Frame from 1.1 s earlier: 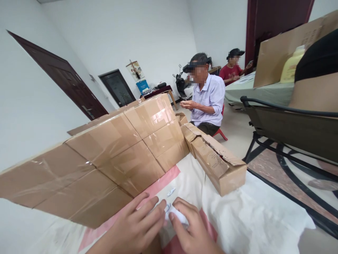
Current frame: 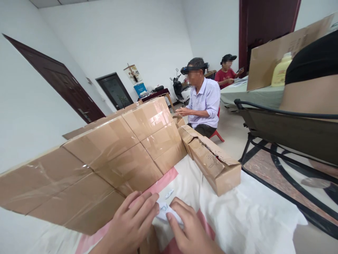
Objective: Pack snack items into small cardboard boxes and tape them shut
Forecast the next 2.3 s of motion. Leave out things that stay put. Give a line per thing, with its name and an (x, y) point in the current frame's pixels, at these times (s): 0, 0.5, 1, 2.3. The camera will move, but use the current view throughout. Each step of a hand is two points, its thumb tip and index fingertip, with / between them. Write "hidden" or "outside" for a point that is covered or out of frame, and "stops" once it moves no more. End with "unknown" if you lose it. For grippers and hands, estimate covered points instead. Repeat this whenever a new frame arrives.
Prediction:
white paper sheet with small marks: (168, 214) (168, 214) (165, 215) (170, 199)
left hand: (155, 211)/(158, 209) (152, 212)/(156, 208) (150, 213)/(155, 209) (123, 196)/(129, 200)
right hand: (168, 214)/(166, 221) (169, 216)/(165, 222) (168, 217)/(165, 222) (190, 185)/(190, 175)

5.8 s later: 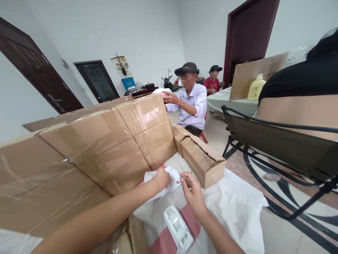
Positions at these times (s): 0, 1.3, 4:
white paper sheet with small marks: (169, 180) (164, 188) (164, 188)
small brown cardboard box: (126, 240) outside (41, 191)
right hand: (182, 178)/(179, 179) (144, 250)/(127, 235) unknown

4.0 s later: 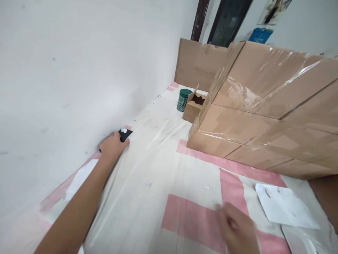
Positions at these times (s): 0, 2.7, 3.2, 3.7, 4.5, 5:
plain white folded paper: (82, 176) (82, 176) (82, 176) (82, 176) (82, 176) (125, 182)
left hand: (128, 138)/(120, 137) (150, 144)/(150, 137) (146, 142)/(140, 132) (157, 155)/(153, 159) (197, 173)/(182, 182) (185, 158)/(174, 169)

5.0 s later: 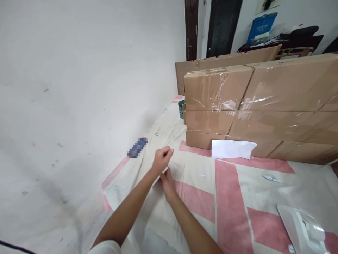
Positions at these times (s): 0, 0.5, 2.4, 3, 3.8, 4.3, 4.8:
small brown cardboard box: (186, 112) (186, 112) (186, 112) (186, 112) (184, 106) (160, 108) (166, 122)
plain white folded paper: (141, 167) (157, 172) (160, 166) stops
green lidded canister: (181, 109) (181, 109) (181, 109) (181, 109) (177, 109) (155, 120) (155, 155)
left hand: (172, 148)/(166, 156) (143, 147)/(137, 143) (175, 146)/(174, 144) (165, 137)/(168, 139) (166, 137)/(168, 139) (162, 134)/(168, 136) (160, 131)/(164, 135)
right hand: (161, 171)/(162, 163) (160, 174)/(168, 161) (282, 211)/(304, 209) (172, 110)/(175, 101) (172, 107)/(180, 102) (152, 120)/(157, 109) (150, 164)/(152, 132)

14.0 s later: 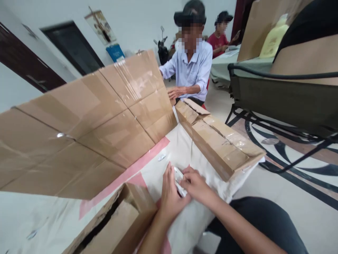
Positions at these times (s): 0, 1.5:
left hand: (186, 188)/(173, 167) (182, 181)/(169, 164)
right hand: (180, 181)/(181, 187) (187, 188)/(193, 193)

